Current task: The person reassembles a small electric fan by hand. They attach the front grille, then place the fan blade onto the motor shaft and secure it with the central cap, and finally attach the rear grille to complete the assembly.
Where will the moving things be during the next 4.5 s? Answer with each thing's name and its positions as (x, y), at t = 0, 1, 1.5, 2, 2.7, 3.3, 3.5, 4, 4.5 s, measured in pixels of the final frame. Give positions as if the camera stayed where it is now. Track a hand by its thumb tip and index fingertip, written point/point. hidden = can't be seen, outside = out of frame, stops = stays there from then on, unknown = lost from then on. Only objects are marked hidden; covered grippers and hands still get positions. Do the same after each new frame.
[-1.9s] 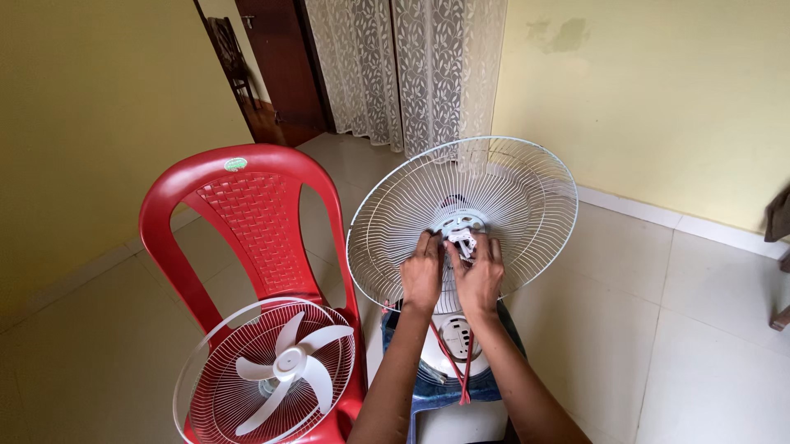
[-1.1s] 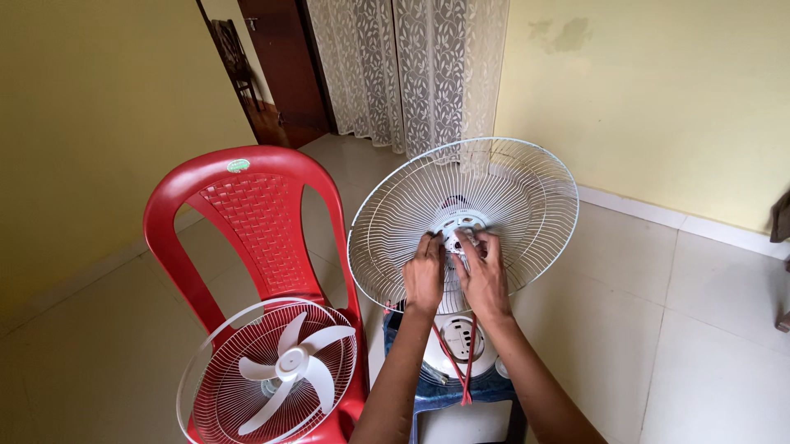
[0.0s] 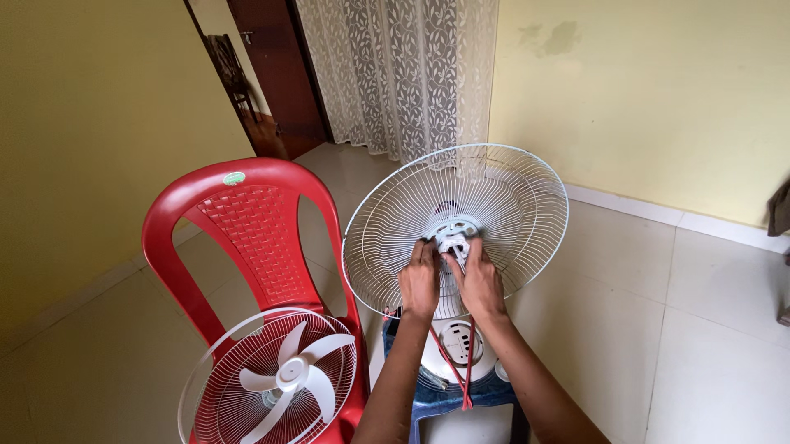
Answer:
right hand: (445, 254)/(470, 245) (443, 259)/(457, 234) (439, 249)/(471, 235) (442, 255)/(461, 237) (470, 259)/(446, 240) (444, 269)/(451, 240) (455, 263)/(440, 248) (443, 260)/(443, 238) (454, 265)/(438, 261)

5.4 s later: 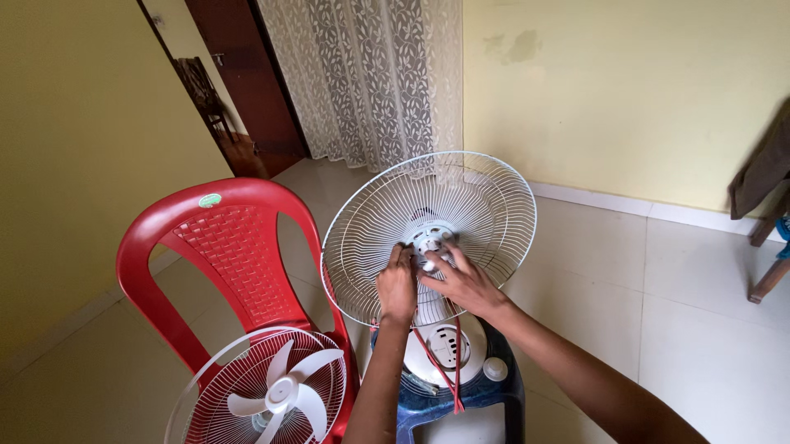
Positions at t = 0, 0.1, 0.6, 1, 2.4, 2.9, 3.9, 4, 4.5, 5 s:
white plastic lock nut: (434, 257) (455, 257) (514, 204) (508, 221) (443, 257) (443, 256) (435, 252) stops
left hand: (405, 262)/(407, 248) (408, 260)/(408, 252) (407, 261)/(405, 250) (395, 279)/(398, 251) (409, 261)/(410, 256) (392, 265)/(409, 242) (408, 254)/(418, 235) stops
right hand: (447, 277)/(427, 277) (457, 266)/(455, 243) (505, 214)/(520, 193) (502, 230)/(517, 208) (447, 266)/(435, 233) (447, 265)/(433, 233) (429, 265)/(441, 243) (430, 265)/(440, 243) (428, 266)/(443, 240) (425, 261)/(445, 238)

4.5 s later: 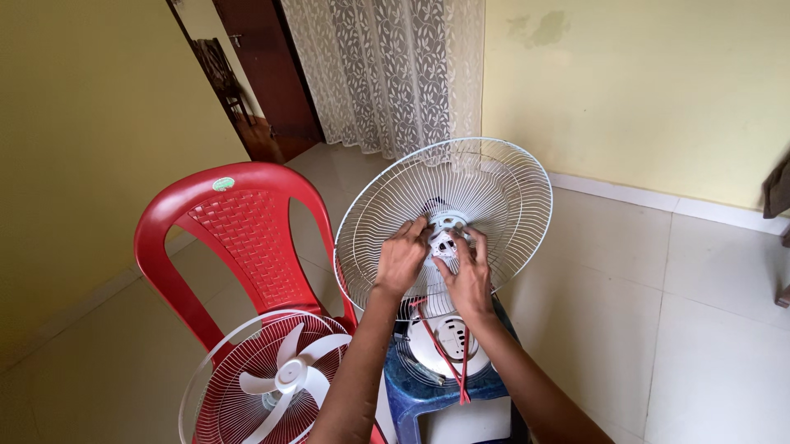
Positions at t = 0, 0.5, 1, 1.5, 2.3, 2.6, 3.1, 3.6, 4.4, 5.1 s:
right hand: (435, 258)/(451, 233) (433, 253)/(455, 231) (436, 249)/(458, 229) (437, 261)/(448, 235) (440, 259)/(449, 227) (437, 256)/(447, 231) (436, 247)/(459, 226) (437, 257)/(458, 229) (435, 255)/(460, 230) (438, 260)/(469, 240)

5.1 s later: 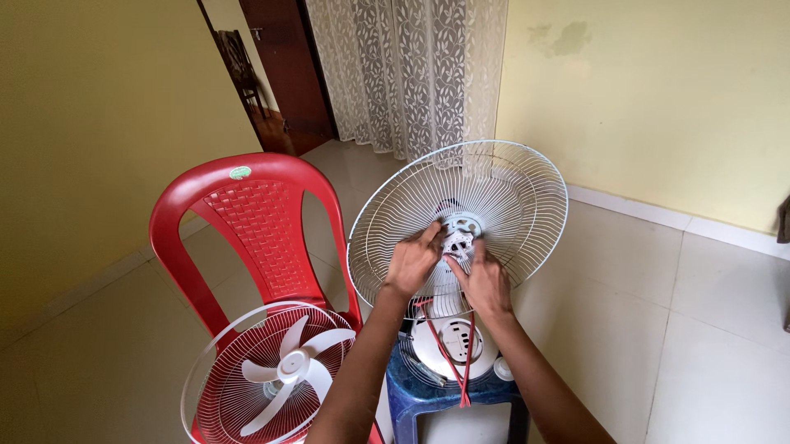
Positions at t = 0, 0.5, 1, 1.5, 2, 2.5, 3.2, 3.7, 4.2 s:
right hand: (450, 259)/(481, 242) (446, 254)/(468, 227) (448, 253)/(472, 227) (454, 261)/(473, 235) (446, 255)/(471, 233) (447, 255)/(472, 230) (450, 258)/(458, 232) (451, 262)/(461, 233) (449, 257)/(454, 235)

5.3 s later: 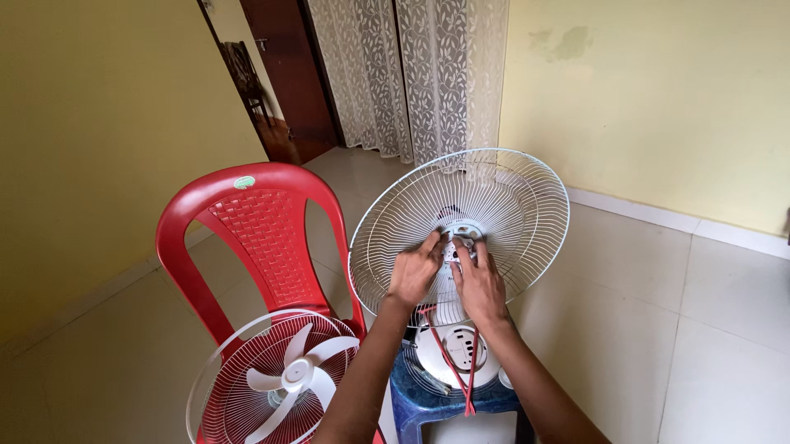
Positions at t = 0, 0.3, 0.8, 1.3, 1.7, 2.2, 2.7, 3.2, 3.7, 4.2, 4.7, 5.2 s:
right hand: (452, 263)/(457, 239) (450, 262)/(458, 239) (446, 258)/(467, 241) (447, 255)/(471, 240) (450, 250)/(475, 244) (451, 265)/(459, 239) (451, 264)/(465, 237) (448, 266)/(471, 238) (449, 262)/(458, 237) (449, 264)/(462, 239) (449, 260)/(452, 240) (447, 249)/(467, 243)

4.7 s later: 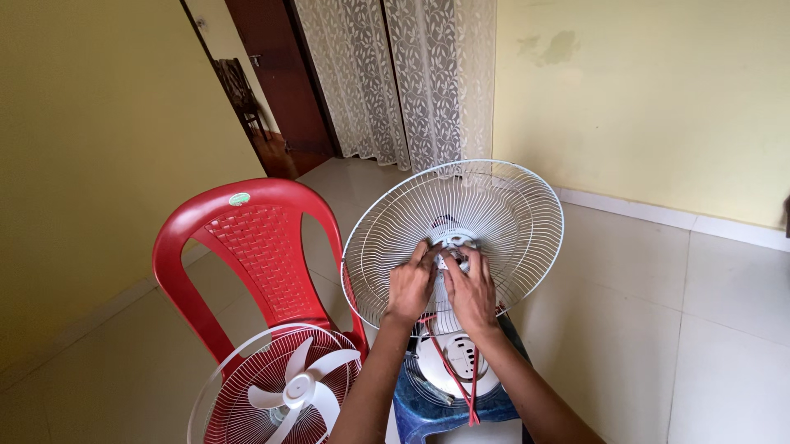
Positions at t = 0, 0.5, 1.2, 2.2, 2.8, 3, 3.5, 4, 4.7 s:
right hand: (444, 270)/(447, 250) (442, 260)/(462, 252) (443, 271)/(464, 253) (440, 269)/(459, 253) (441, 267)/(458, 252) (440, 260)/(459, 250) (441, 268)/(457, 249) (439, 261)/(459, 248) (442, 270)/(449, 251)

